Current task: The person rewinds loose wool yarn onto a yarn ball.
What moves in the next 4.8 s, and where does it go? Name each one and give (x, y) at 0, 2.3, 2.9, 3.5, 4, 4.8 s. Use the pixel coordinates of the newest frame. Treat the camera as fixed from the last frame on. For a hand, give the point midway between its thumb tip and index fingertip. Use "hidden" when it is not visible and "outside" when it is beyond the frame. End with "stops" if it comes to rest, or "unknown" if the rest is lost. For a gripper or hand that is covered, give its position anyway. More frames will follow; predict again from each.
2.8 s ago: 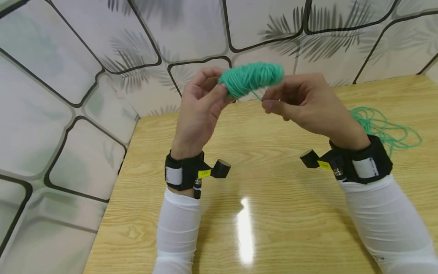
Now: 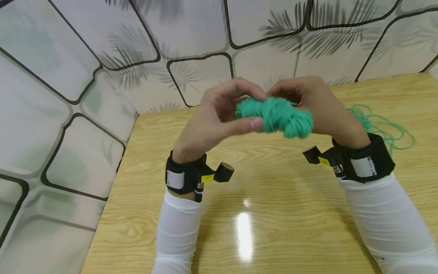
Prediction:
green yarn ball: (275, 116) (248, 75) (241, 72) (255, 80) (275, 122) (253, 74)
loose green yarn: (378, 128) (356, 126) (348, 121) (355, 122) (357, 122) (349, 120)
left hand: (258, 105) (243, 82) (234, 79) (244, 84) (261, 110) (240, 79)
right hand: (267, 107) (255, 107) (257, 108) (263, 102) (268, 95) (257, 107)

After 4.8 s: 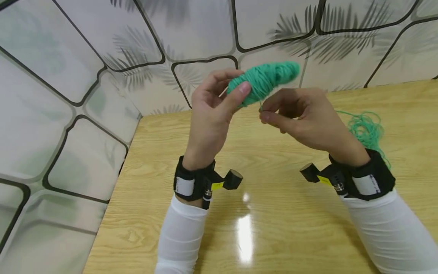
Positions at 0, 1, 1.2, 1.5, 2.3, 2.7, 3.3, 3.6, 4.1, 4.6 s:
green yarn ball: (263, 81) (256, 113) (288, 120) (249, 88) (274, 133) (258, 80) (274, 98) (261, 108) (256, 84) (276, 98)
left hand: (248, 86) (257, 106) (266, 108) (246, 89) (269, 117) (239, 84) (253, 95) (258, 104) (244, 88) (254, 98)
right hand: (265, 114) (276, 98) (277, 97) (268, 108) (278, 98) (266, 107) (270, 106) (278, 101) (268, 111) (273, 106)

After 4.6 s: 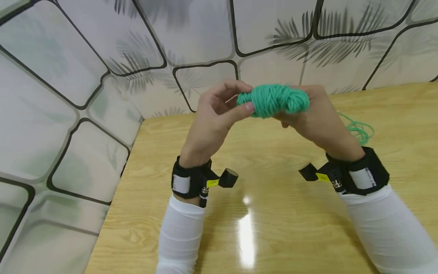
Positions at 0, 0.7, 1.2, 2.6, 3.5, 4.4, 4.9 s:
green yarn ball: (272, 100) (261, 86) (272, 103) (258, 78) (272, 126) (247, 72) (272, 116)
loose green yarn: (358, 132) (317, 153) (313, 150) (303, 156) (300, 160) (293, 160) (291, 161)
left hand: (251, 101) (247, 93) (247, 98) (242, 93) (255, 110) (229, 87) (243, 108)
right hand: (270, 109) (267, 110) (279, 99) (272, 105) (277, 100) (272, 105) (273, 105)

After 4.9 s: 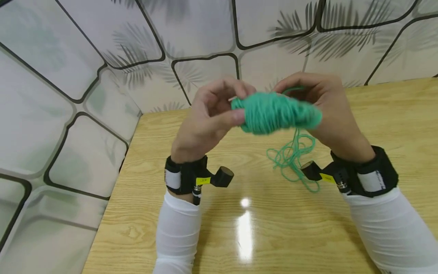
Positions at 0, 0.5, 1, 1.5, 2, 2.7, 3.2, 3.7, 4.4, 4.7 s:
green yarn ball: (275, 113) (273, 132) (264, 112) (249, 90) (239, 71) (219, 79) (232, 57) (268, 134) (270, 148) (233, 71)
loose green yarn: (293, 158) (294, 159) (295, 156) (294, 156) (293, 158) (292, 159) (292, 159) (293, 162) (295, 130) (284, 150)
left hand: (245, 103) (256, 113) (253, 102) (246, 93) (233, 84) (215, 84) (216, 78) (241, 116) (245, 124) (226, 82)

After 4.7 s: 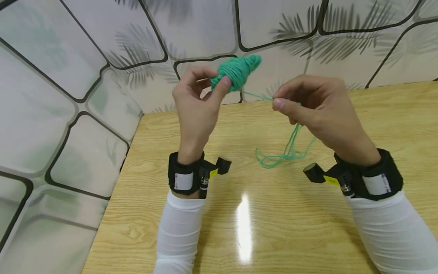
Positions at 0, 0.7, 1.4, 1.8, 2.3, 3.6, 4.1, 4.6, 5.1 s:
green yarn ball: (236, 72) (225, 70) (227, 65) (272, 155) (251, 77) (275, 93) (229, 80) (202, 69) (211, 84)
loose green yarn: (286, 151) (294, 150) (290, 145) (296, 130) (286, 141) (289, 142) (292, 146) (292, 144) (309, 144)
left hand: (229, 83) (220, 82) (218, 74) (259, 135) (220, 79) (259, 81) (235, 79) (200, 65) (217, 82)
right hand: (278, 103) (283, 100) (279, 103) (283, 99) (279, 104) (270, 95) (263, 114) (278, 107) (301, 90)

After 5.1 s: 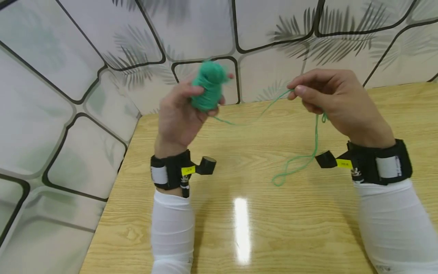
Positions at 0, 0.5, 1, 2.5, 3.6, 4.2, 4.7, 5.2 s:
green yarn ball: (209, 85) (234, 105) (221, 110) (275, 139) (219, 98) (241, 111) (266, 132) (224, 86)
loose green yarn: (306, 145) (295, 142) (329, 89) (292, 99) (272, 76) (233, 87) (286, 112) (301, 131)
left hand: (214, 83) (237, 100) (223, 101) (277, 119) (205, 86) (233, 98) (267, 118) (225, 78)
right hand: (297, 91) (295, 94) (327, 67) (290, 91) (348, 66) (347, 76) (296, 97) (394, 52)

